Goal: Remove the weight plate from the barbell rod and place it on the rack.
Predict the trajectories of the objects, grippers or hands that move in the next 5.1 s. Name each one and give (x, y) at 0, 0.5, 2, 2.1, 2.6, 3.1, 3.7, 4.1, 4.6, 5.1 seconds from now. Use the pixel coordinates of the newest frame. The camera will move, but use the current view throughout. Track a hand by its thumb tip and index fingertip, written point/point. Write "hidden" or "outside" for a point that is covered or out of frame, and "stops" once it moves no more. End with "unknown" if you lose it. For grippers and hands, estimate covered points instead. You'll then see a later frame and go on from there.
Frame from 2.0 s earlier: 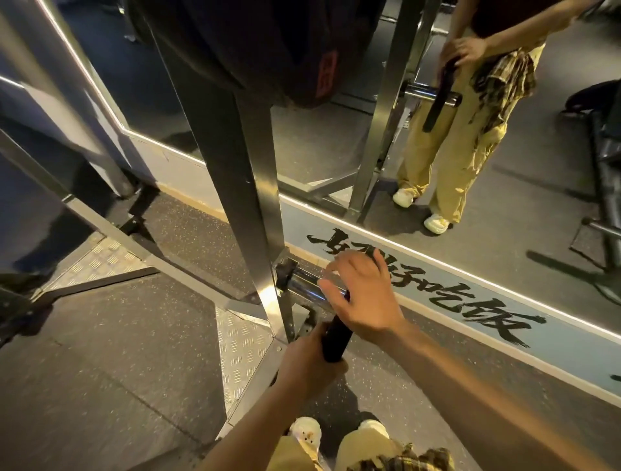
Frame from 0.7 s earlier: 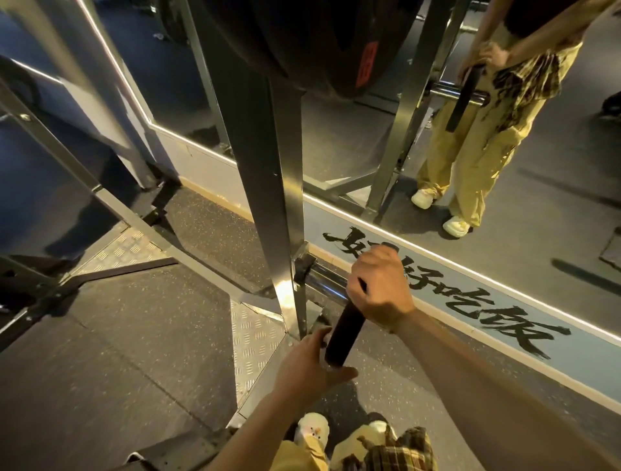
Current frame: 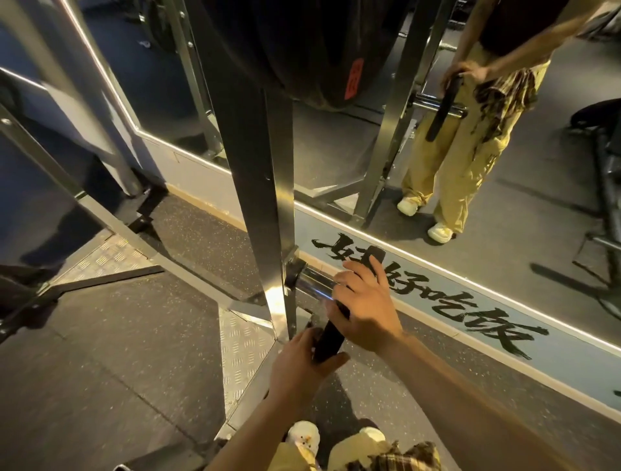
black weight plate: (345, 307) (345, 296) (335, 295) (336, 297) (341, 284) (329, 296) (331, 290) (327, 292) (321, 292) (323, 286)
left hand: (349, 351)/(327, 326) (346, 342)/(325, 321) (347, 336)/(316, 300) (339, 338)/(307, 299) (341, 322)/(322, 306) (361, 260)/(340, 258) (298, 274)/(309, 283) (335, 342)/(310, 309) (322, 331)/(310, 309) (319, 340)/(301, 292)
right hand: (327, 300)/(333, 301) (353, 240)/(352, 245) (340, 251)/(339, 266) (347, 240)/(343, 255) (368, 265)/(367, 250) (394, 299)/(390, 294) (321, 290)/(320, 264) (355, 236)/(347, 233) (306, 263)/(309, 260) (342, 231)/(339, 239)

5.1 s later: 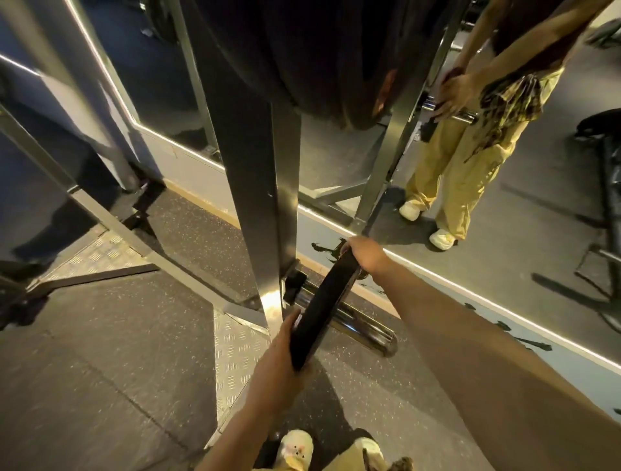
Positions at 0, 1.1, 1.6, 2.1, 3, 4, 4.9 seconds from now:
black weight plate: (325, 303) (316, 311) (308, 314) (311, 303) (306, 298) (302, 294) (310, 274)
left hand: (320, 363)/(302, 310) (313, 358)/(304, 326) (307, 363)/(289, 330) (304, 346)/(293, 320) (309, 343)/(293, 317) (303, 334)/(284, 315) (319, 300)/(298, 275)
right hand: (348, 244)/(344, 251) (324, 248)/(323, 250) (316, 258)/(318, 270) (293, 283)/(295, 289) (287, 295)/(297, 271) (288, 274)/(298, 257) (288, 280)/(313, 237)

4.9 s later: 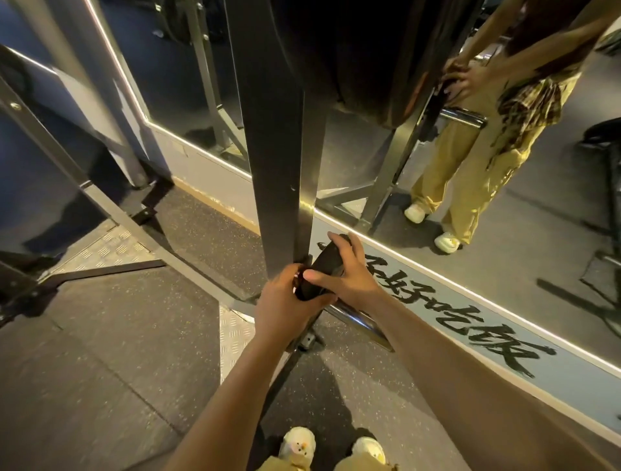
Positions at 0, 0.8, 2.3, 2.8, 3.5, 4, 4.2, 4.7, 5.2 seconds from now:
black weight plate: (323, 269) (316, 279) hidden hidden hidden hidden hidden hidden hidden
left hand: (332, 294)/(311, 270) (322, 320)/(297, 305) unknown
right hand: (302, 274)/(326, 234) (333, 232)/(357, 229) outside unknown

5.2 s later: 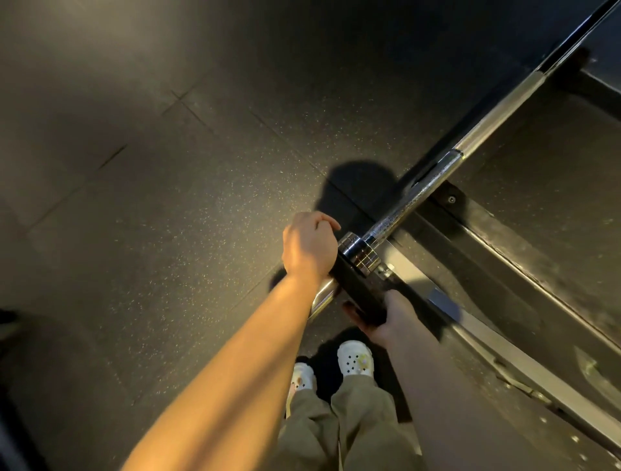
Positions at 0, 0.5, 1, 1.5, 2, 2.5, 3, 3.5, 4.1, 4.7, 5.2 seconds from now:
black weight plate: (350, 283) (326, 294) (329, 308) (314, 309) (309, 331) (299, 326) (280, 357) (280, 348) (273, 342) (267, 339) (258, 345)
left hand: (321, 223)/(341, 226) (290, 247)/(302, 243) (292, 256)/(312, 255) (271, 256)/(287, 256) (262, 286)/(282, 291) (250, 278)/(264, 282) (229, 321)/(243, 327) (226, 304)/(236, 313) (231, 302)/(238, 310) (230, 306)/(231, 320) (225, 317)/(222, 325)
right hand: (368, 295)/(365, 295) (350, 324)/(344, 318) (350, 321)/(350, 321) (343, 332)/(340, 324) (330, 343)/(327, 345) (325, 356)/(322, 354) (303, 367)/(295, 369) (306, 364)/(313, 356) (262, 388)/(262, 353) (260, 393)/(256, 358) (248, 392)/(249, 362)

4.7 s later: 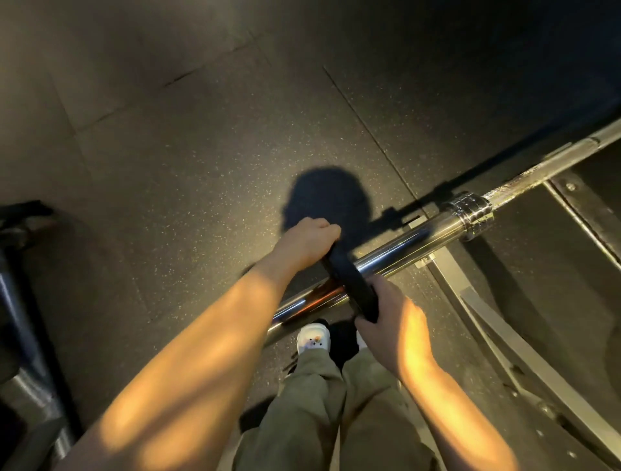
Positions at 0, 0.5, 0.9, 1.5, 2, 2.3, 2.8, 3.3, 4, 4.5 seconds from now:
black weight plate: (349, 278) (338, 282) (303, 297) (289, 302) (238, 323) (238, 325) (252, 340) (228, 331) (207, 381) outside
left hand: (336, 233)/(335, 246) (325, 243)/(325, 249) (298, 256)/(299, 259) (285, 260)/(287, 262) (246, 283)/(247, 287) (247, 282)/(249, 288) (245, 286)/(249, 293) (239, 276)/(244, 291) (168, 343)/(207, 352) (263, 415)/(292, 410)
right hand: (357, 318)/(358, 286) (347, 314)/(352, 287) (304, 332)/(316, 298) (276, 325)/(293, 317) (219, 351)/(239, 340) (217, 354)/(237, 342) (231, 383)/(247, 362) (204, 364)/(221, 355) (183, 409)/(199, 402) outside

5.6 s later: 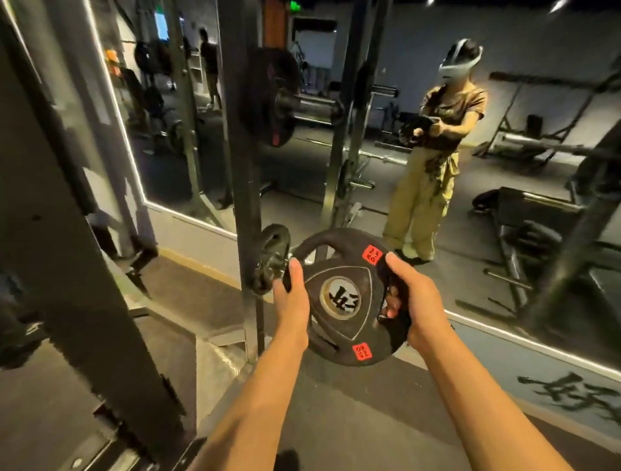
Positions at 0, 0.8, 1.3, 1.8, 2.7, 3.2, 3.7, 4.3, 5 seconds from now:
black weight plate: (342, 297) (353, 144) (343, 116) (340, 107) (336, 108) (338, 104) (333, 106) (331, 104) (324, 103)
left hand: (292, 256)/(281, 269) (332, 97)/(316, 114) (325, 83)/(318, 96) (333, 72)/(317, 79) (342, 81)/(322, 70) (341, 80)/(322, 62) (328, 80)/(310, 61) (326, 76)/(302, 53) (315, 83)/(293, 63)
right hand: (383, 254)/(382, 283) (402, 117)/(392, 148) (378, 90)/(364, 115) (370, 85)/(354, 107) (352, 72)/(324, 89) (354, 73)/(324, 89) (356, 78)/(332, 96) (357, 73)/(330, 92) (343, 68)/(322, 81)

